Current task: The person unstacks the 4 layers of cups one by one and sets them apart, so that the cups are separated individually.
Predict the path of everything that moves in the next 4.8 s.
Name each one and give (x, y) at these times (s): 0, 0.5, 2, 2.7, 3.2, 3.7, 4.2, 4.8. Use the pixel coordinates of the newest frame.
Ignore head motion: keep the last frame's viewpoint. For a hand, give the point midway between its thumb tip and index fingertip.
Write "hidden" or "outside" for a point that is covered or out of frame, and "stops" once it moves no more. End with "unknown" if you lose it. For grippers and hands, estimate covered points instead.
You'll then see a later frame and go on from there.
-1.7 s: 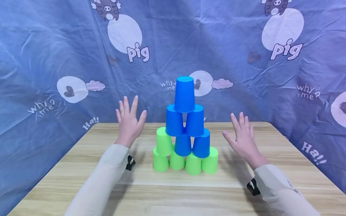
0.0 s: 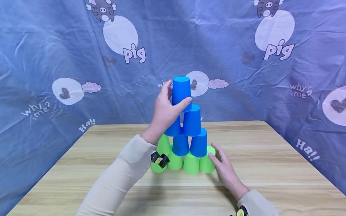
blue plastic cup: (182, 94) (182, 95) (151, 89) (134, 105) (129, 115) (127, 124) (123, 132) (122, 136)
left hand: (183, 88) (184, 91) (153, 88) (136, 103) (130, 115) (127, 124) (123, 132) (120, 138)

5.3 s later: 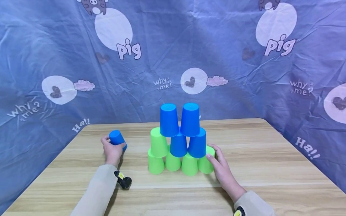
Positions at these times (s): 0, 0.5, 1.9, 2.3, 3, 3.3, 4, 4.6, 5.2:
blue plastic cup: (169, 120) (169, 120) (169, 120) (169, 120) (169, 120) (170, 119) (161, 118) (145, 121) (126, 123)
left hand: (117, 142) (114, 135) (165, 111) (170, 115) (171, 118) (172, 117) (163, 115) (144, 119) (125, 120)

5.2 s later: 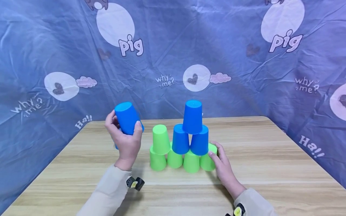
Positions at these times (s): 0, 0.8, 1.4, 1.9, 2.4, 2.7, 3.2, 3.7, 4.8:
blue plastic cup: (129, 119) (107, 124) (96, 129) (96, 136) (95, 141) (96, 144) (96, 145) (98, 146) (101, 146)
left hand: (128, 117) (105, 120) (94, 125) (94, 133) (94, 139) (95, 143) (95, 145) (96, 147) (111, 120)

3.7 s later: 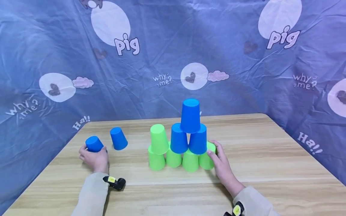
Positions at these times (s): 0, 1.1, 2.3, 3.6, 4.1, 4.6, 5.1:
left hand: (94, 148) (108, 121) (167, 111) (188, 111) (194, 114) (196, 112) (196, 110)

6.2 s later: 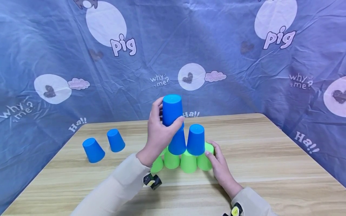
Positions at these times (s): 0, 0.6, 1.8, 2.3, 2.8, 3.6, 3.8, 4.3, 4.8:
blue plastic cup: (173, 112) (157, 113) (133, 118) (127, 122) (124, 130) (122, 141) (125, 145) (126, 151) (125, 154)
left hand: (177, 106) (160, 107) (133, 111) (126, 116) (125, 125) (123, 138) (127, 141) (128, 148) (127, 150)

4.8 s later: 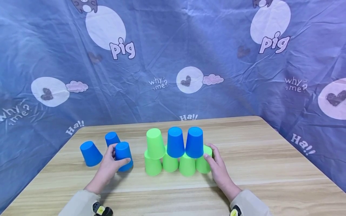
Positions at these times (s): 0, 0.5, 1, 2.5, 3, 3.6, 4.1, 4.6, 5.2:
left hand: (126, 153) (123, 155) (122, 157) (123, 142) (135, 139) (147, 138) (154, 140) (157, 142) (150, 139)

